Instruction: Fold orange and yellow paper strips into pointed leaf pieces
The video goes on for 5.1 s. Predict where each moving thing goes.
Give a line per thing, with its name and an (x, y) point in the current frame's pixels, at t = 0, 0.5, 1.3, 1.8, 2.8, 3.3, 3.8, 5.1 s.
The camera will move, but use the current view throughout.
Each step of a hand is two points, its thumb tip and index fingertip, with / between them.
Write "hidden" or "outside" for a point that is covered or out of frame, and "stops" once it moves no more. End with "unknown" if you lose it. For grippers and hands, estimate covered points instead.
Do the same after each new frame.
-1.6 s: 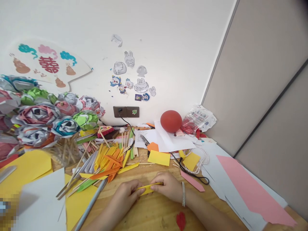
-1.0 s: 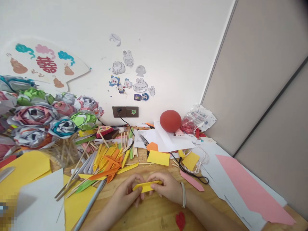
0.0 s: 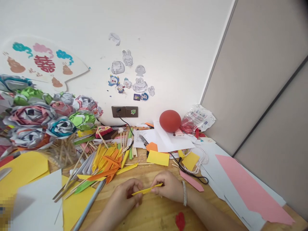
narrow folded yellow paper leaf: (147, 190) (145, 192) (113, 156) (115, 176) stops
bright yellow paper strip: (158, 158) (158, 158) (158, 158) (158, 162) (143, 189) (143, 192) (144, 190) (144, 189)
left hand: (143, 193)/(143, 192) (141, 196)/(142, 204) (108, 171)/(113, 166) unknown
right hand: (150, 191)/(150, 192) (149, 190)/(143, 196) (165, 165)/(160, 157) (169, 162)/(163, 162) (148, 196)/(150, 196) (152, 190)/(147, 187) (154, 186)/(152, 185) (154, 186)/(151, 186)

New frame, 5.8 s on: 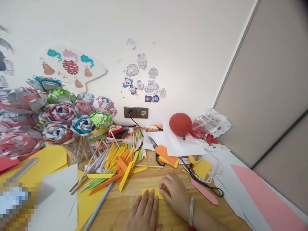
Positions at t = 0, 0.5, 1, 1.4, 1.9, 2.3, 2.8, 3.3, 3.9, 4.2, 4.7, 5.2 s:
bright yellow paper strip: (154, 193) (156, 192) (154, 192) (154, 191) (158, 197) (155, 199) (155, 200) (154, 198) (155, 199) (155, 197) (155, 199) (152, 197)
left hand: (154, 220)/(159, 198) (140, 224)/(153, 199) (142, 194)/(147, 188) (146, 192)/(151, 188) (150, 196)/(158, 189) (152, 207)/(155, 212) (149, 217)/(150, 222) (148, 209)/(149, 212) (151, 206)/(150, 209) (151, 207)/(150, 211) (149, 208)/(150, 210) (145, 194)/(143, 193)
right hand: (162, 190)/(160, 189) (165, 199)/(166, 186) (162, 199)/(164, 186) (160, 197)/(161, 186) (163, 192)/(159, 196) (162, 212)/(161, 213) (159, 217)/(159, 214) (157, 211)/(158, 209) (155, 210)/(157, 207) (152, 227)/(156, 205) (159, 204)/(157, 203) (151, 227)/(156, 200)

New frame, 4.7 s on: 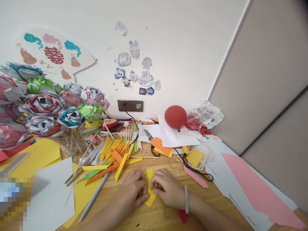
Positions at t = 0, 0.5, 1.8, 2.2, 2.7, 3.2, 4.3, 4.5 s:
left hand: (144, 195)/(144, 196) (140, 183)/(138, 182) (142, 191)/(146, 199) (142, 189)/(144, 197) (148, 196)/(146, 202) (147, 193)/(144, 198) (145, 192)/(140, 192) (145, 192)/(140, 193)
right hand: (154, 191)/(151, 190) (146, 211)/(150, 188) (153, 200)/(155, 191) (155, 189)/(155, 190) (151, 200)/(153, 194) (150, 196)/(153, 192) (149, 198)/(153, 188) (154, 186)/(154, 184)

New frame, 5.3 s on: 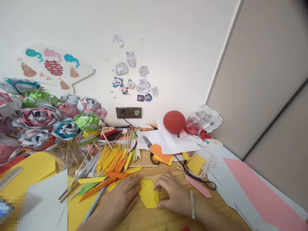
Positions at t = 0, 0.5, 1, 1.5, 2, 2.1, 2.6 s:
left hand: (138, 194)/(142, 186) (139, 194)/(141, 198) (137, 193)/(138, 200) (136, 196)/(137, 203) (137, 193)/(137, 199) stops
right hand: (156, 213)/(155, 192) (155, 201)/(158, 197) (157, 195)/(157, 197) (155, 197)/(157, 198) (156, 194)/(157, 196) stops

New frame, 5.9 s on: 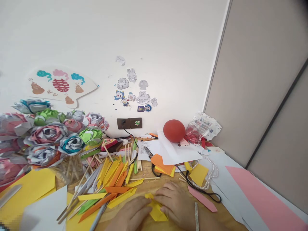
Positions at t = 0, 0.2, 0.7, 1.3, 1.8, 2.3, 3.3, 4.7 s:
bright yellow paper strip: (156, 209) (155, 208) (154, 203) (154, 206) (153, 205) (152, 203) stops
right hand: (159, 207)/(154, 201) (158, 217)/(162, 209) (163, 210)/(161, 201) (162, 203)/(163, 206) (161, 205)/(161, 205) (162, 204)/(162, 205) (158, 200)/(162, 200) (158, 201)/(158, 204)

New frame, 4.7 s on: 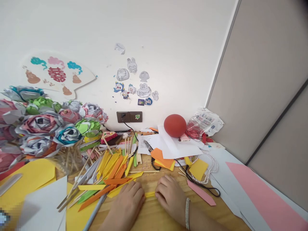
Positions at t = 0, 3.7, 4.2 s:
darker yellow paper rectangle: (198, 169) (200, 162) (199, 161)
left hand: (141, 195)/(142, 201) (119, 183)/(122, 171) (121, 189)/(130, 178)
right hand: (157, 193)/(156, 196) (192, 173)/(193, 173) (195, 165)/(194, 169)

